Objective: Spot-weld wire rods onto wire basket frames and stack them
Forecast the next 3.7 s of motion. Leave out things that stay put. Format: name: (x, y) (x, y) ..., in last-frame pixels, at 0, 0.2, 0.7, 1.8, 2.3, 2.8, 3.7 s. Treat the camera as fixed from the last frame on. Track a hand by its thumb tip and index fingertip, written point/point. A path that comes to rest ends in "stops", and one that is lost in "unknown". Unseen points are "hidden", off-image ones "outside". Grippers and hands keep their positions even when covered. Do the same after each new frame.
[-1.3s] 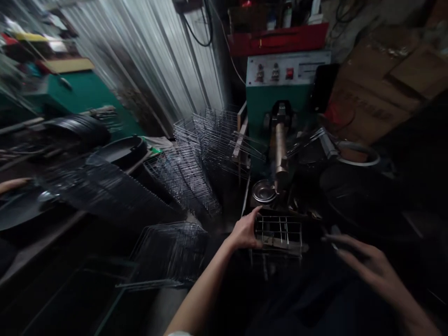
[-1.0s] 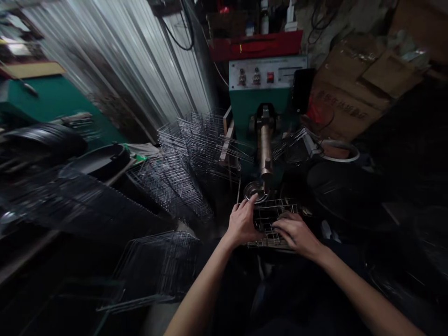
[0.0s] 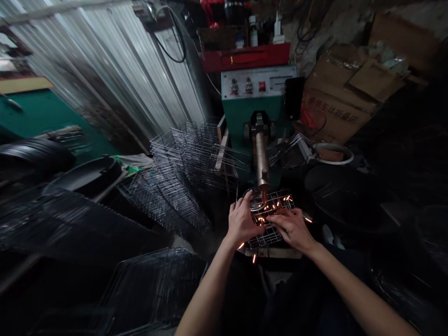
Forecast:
wire basket frame: (270, 220) (267, 215) (263, 207) (262, 203) (263, 199) (278, 202) (258, 237)
left hand: (264, 227)/(253, 190) (261, 222)/(252, 186) (258, 208)/(249, 175) (232, 196)/(234, 192) (238, 187)/(241, 190) (255, 220)/(253, 220) (249, 249)/(246, 239)
right hand: (274, 224)/(267, 219) (272, 217)/(270, 214) (270, 202)/(272, 202) (281, 175)/(283, 175) (273, 175)/(277, 178) (300, 186)/(302, 191) (288, 237)/(283, 241)

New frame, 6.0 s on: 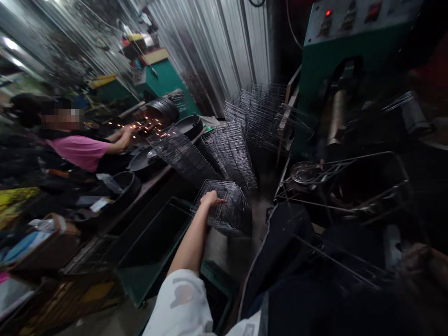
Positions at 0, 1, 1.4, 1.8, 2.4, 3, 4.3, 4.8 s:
wire basket frame: hidden (328, 214) (328, 214) (328, 214) (327, 253) (322, 257) (320, 245) (310, 226)
left hand: (228, 200)/(217, 195) (273, 123)/(272, 123) (273, 153)/(275, 149) (269, 198)/(267, 194) (289, 210)/(289, 205) (291, 224)/(289, 213) unknown

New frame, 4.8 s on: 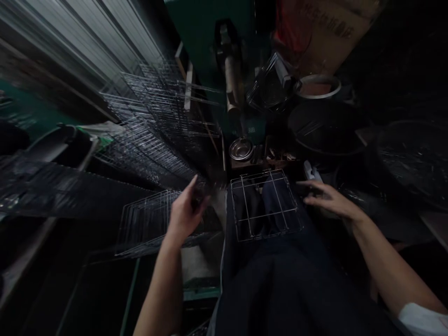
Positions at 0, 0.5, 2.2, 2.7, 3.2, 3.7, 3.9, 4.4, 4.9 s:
rectangular wire loop: hidden hidden hidden hidden (342, 113) (270, 206) (266, 207) stops
left hand: (210, 197)/(201, 174) (182, 191)/(156, 163) unknown
right hand: (304, 201)/(296, 184) (283, 179)/(277, 158) (315, 141)/(316, 140) (310, 139)/(312, 138) (402, 129)/(399, 140) (298, 192)/(292, 180) (292, 192)/(286, 184) (291, 196)/(286, 186) (290, 196)/(286, 188)

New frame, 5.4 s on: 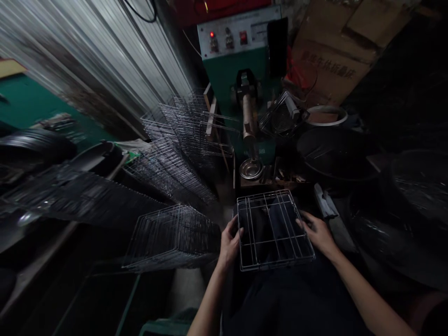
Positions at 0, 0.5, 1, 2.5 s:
right hand: (297, 219)/(293, 210) (299, 216)/(295, 208) (300, 221)/(295, 213) (310, 235)/(303, 217)

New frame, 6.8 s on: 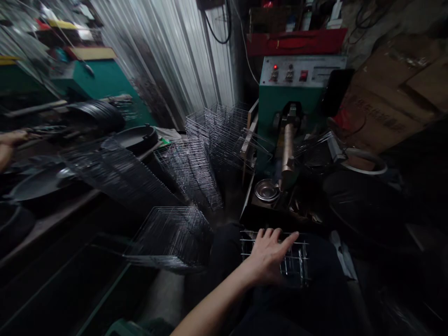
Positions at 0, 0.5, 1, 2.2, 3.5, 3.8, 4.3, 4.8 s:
wire basket frame: (279, 258) (277, 230) (276, 223) (268, 211) (270, 208) stops
bunch of short wire rods: hidden hidden (399, 252) (295, 224) (292, 211) (289, 204) stops
left hand: (289, 284)/(297, 232) (276, 246)/(274, 217) (273, 238)/(273, 213) (265, 223)/(268, 202) (266, 211)/(268, 191) (264, 204)/(268, 186) stops

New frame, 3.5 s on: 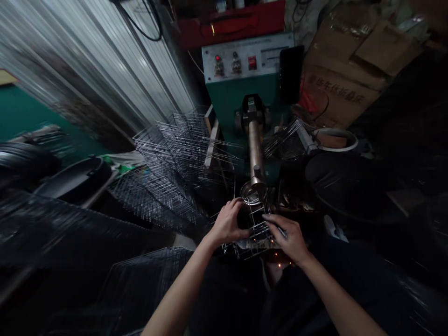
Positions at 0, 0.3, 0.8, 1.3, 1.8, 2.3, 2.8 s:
wire basket frame: (252, 230) (251, 224) (249, 223) (251, 225) (249, 215) (250, 210) (245, 208)
bunch of short wire rods: (277, 228) (273, 219) (273, 217) (275, 219) (275, 208) (281, 206) (295, 238)
left hand: (250, 232)/(247, 207) (247, 223)/(246, 200) (246, 223)/(247, 200) (246, 223)/(245, 198) (246, 211)/(247, 189) (244, 213)/(243, 184) (225, 226)/(217, 200)
right hand: (268, 225)/(261, 217) (265, 216)/(258, 211) (264, 216)/(267, 212) (265, 216)/(269, 216) (267, 206)/(268, 205) (277, 208)/(278, 206) (288, 237)/(292, 237)

